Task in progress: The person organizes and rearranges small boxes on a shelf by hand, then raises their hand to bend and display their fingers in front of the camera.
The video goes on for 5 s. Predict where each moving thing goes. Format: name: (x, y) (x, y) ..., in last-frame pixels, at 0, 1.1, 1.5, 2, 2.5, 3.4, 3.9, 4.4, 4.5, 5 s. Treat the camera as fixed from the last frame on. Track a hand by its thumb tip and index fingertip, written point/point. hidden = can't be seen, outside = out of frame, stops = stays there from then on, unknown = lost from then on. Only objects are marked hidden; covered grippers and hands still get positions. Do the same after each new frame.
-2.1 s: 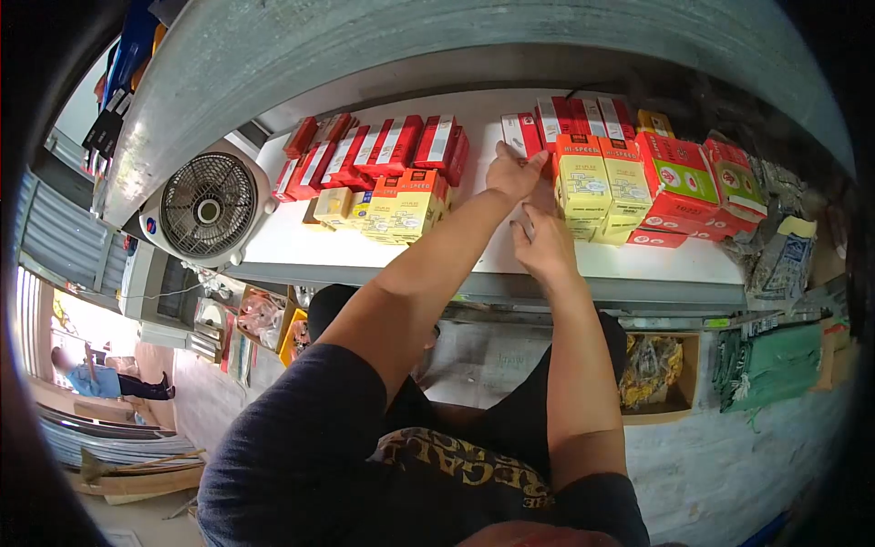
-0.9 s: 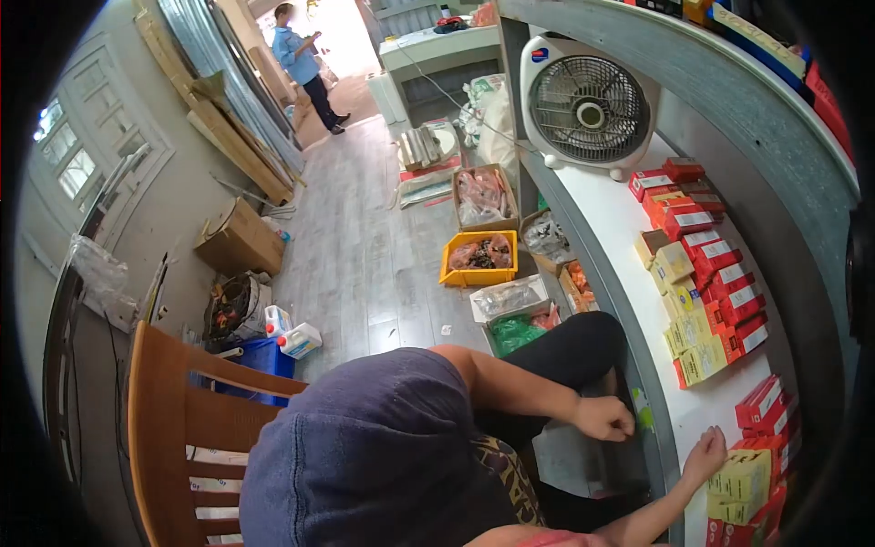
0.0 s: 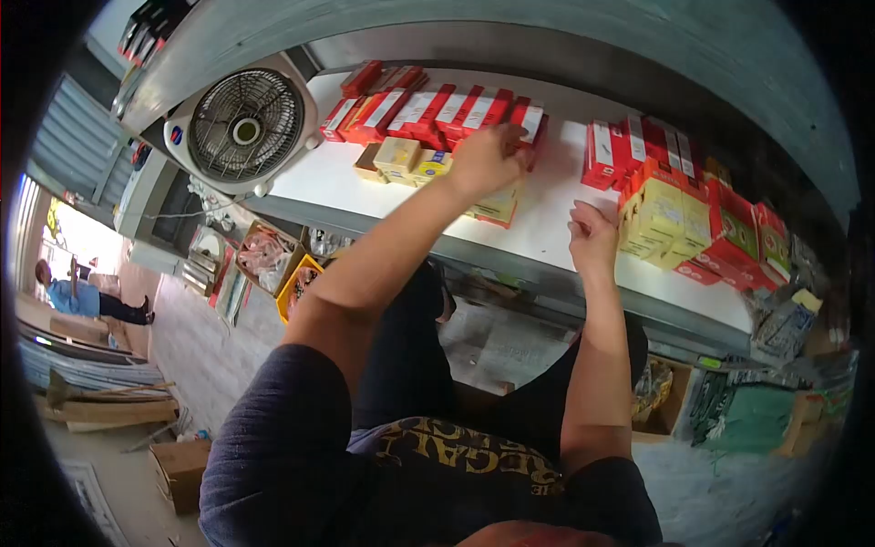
left hand: (528, 152)/(520, 139) (509, 277)/(513, 262) (486, 345)/(491, 335) (488, 346)/(493, 340) (491, 346)/(496, 341) (489, 336)/(491, 330) (485, 341)/(489, 334) (489, 340)/(495, 332) stops
right hand: (573, 220)/(577, 204) (559, 234)/(560, 217) (465, 273)/(462, 270) (447, 306)/(445, 296) (440, 307)/(439, 301) (440, 313)/(437, 302) (446, 292)/(440, 284) (484, 273)/(463, 237) (490, 275)/(468, 237) (456, 296)/(452, 292)

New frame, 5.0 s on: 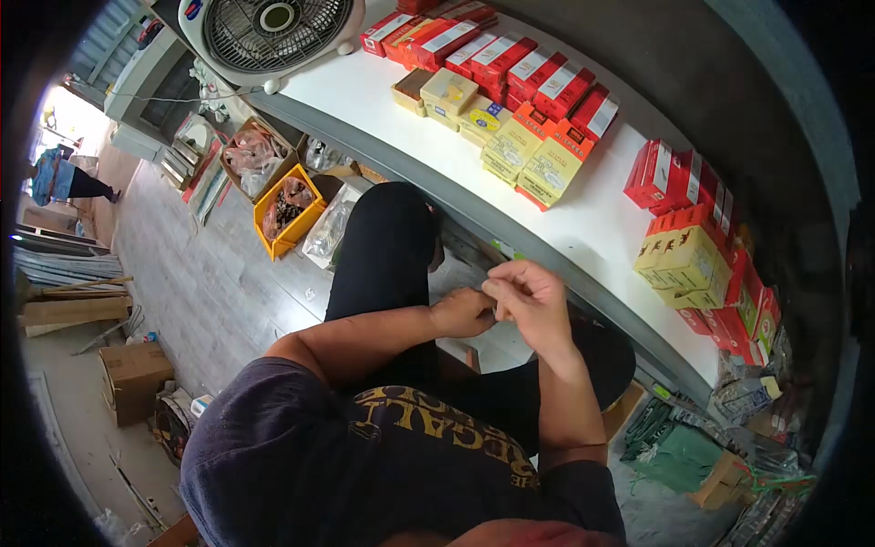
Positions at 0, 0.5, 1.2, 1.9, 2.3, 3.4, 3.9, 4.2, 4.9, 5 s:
left hand: (494, 319)/(498, 312) (490, 321)/(498, 312) (495, 314)/(507, 301) (490, 317)/(496, 310) (491, 319)/(494, 308) (493, 323)/(498, 314) (494, 323)/(500, 314) (492, 322)/(499, 312) (480, 324)/(486, 313) (481, 331)/(487, 320)
right hand: (494, 281)/(489, 274) (482, 268)/(481, 268) (452, 296)/(451, 277) (462, 293)/(457, 275) (457, 298)/(451, 287) (571, 265)/(567, 226) (578, 274)/(592, 231) (569, 265)/(583, 227) (591, 246)/(585, 225) (594, 247)/(587, 228)

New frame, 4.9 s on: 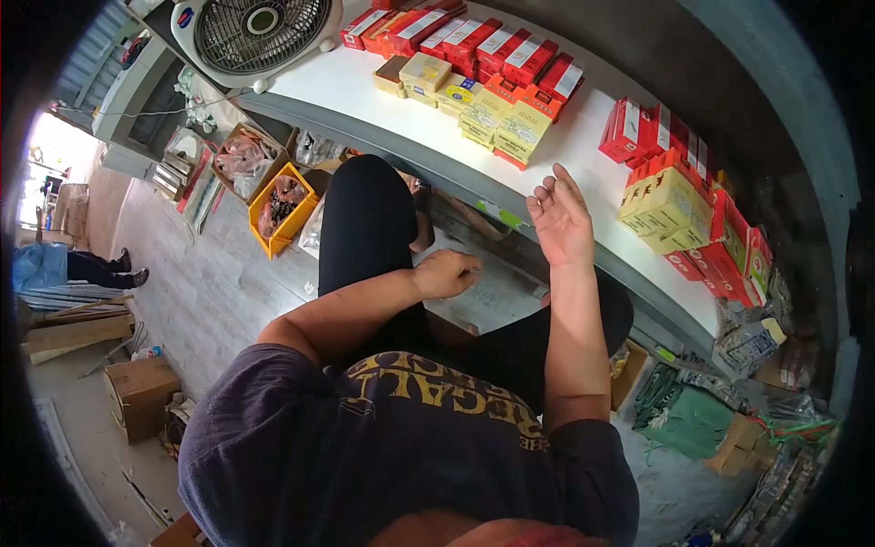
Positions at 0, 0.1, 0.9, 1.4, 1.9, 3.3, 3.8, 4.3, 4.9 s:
left hand: (474, 279)/(478, 270) (475, 285)/(479, 276) (441, 52)/(449, 50) (385, 51)/(392, 49) (389, 57)/(395, 54) (384, 58)/(392, 60) (399, 58)/(406, 61) (386, 62)/(392, 64) (393, 62)/(405, 67)
right hand: (565, 184)/(558, 167) (568, 186)/(560, 171) (552, 175)/(548, 171) (545, 81)/(572, 78) (547, 81)/(567, 71) (574, 91)/(581, 70) (578, 93)/(580, 70) (577, 92)/(579, 70) (555, 84)/(569, 71)

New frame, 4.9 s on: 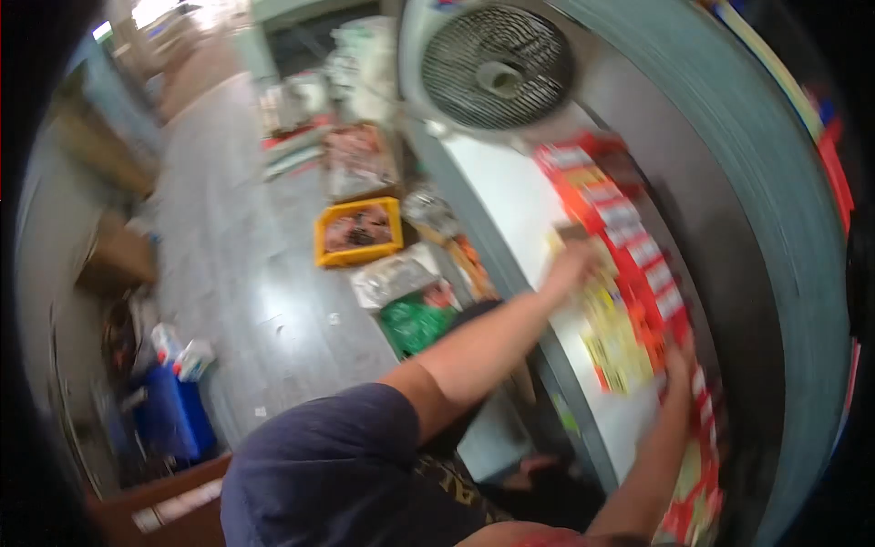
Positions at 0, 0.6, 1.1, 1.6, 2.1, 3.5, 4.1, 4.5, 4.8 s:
red box with white label: (678, 330) (682, 334) (706, 363) (703, 381) stops
left hand: (591, 250)/(595, 261) (598, 250)/(602, 252) (603, 254)/(607, 256) (599, 254)/(604, 257) (604, 260)/(609, 263) (606, 258)/(609, 263) (604, 256)/(608, 260) (607, 259)/(611, 263) (615, 257)/(616, 267)
right hand: (668, 332)/(682, 323) (672, 342)/(690, 330) (696, 370)/(711, 362) (691, 385)/(710, 374) (673, 403)/(691, 380) (662, 356)/(670, 330) (665, 349)/(676, 332) (664, 339)/(679, 332) (661, 330)/(676, 321)

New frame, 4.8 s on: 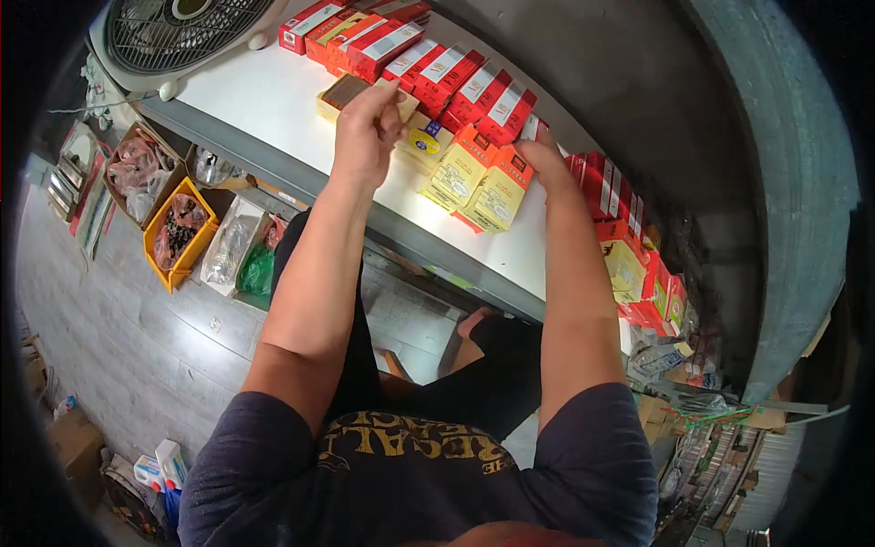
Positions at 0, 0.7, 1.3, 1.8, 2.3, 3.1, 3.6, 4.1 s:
red box with white label: (533, 131) (547, 150) (548, 150) (540, 166) stops
yellow and orange box: (500, 191) (500, 191) (500, 191) (491, 186) (519, 216) (549, 239) (543, 261) (543, 261)
left hand: (388, 88)/(399, 98) (215, 414)/(335, 460) (188, 471)/(291, 494) (183, 469)/(276, 483) (189, 132)/(258, 171) (229, 115)/(274, 140) (224, 111)/(267, 133) (226, 107)/(268, 130)
right hand: (514, 139)/(529, 123) (541, 154)/(545, 155) (530, 172)/(541, 151) (480, 189)/(523, 166) (527, 212)/(544, 194) (549, 243)/(562, 225) (490, 221)/(515, 196) (480, 223)/(509, 196)

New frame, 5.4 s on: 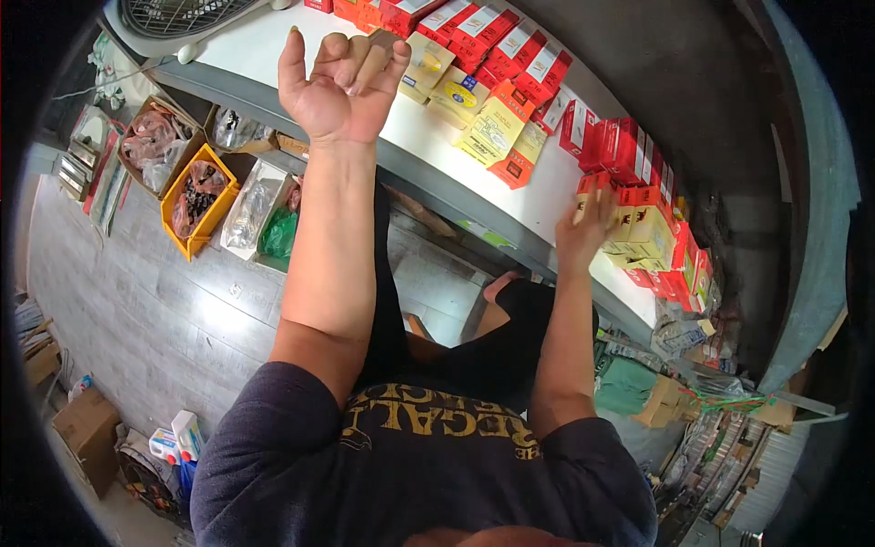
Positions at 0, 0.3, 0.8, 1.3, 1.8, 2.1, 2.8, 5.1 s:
yellow and orange box: (521, 155) (521, 155) (528, 155) (574, 192) (614, 201) stops
right hand: (573, 200)/(596, 184) (510, 183)/(529, 155) (505, 169)/(528, 149) (556, 208)/(579, 189) (600, 209)/(621, 192) (584, 188)/(603, 172) (534, 117)/(541, 100) (545, 119)/(574, 107)

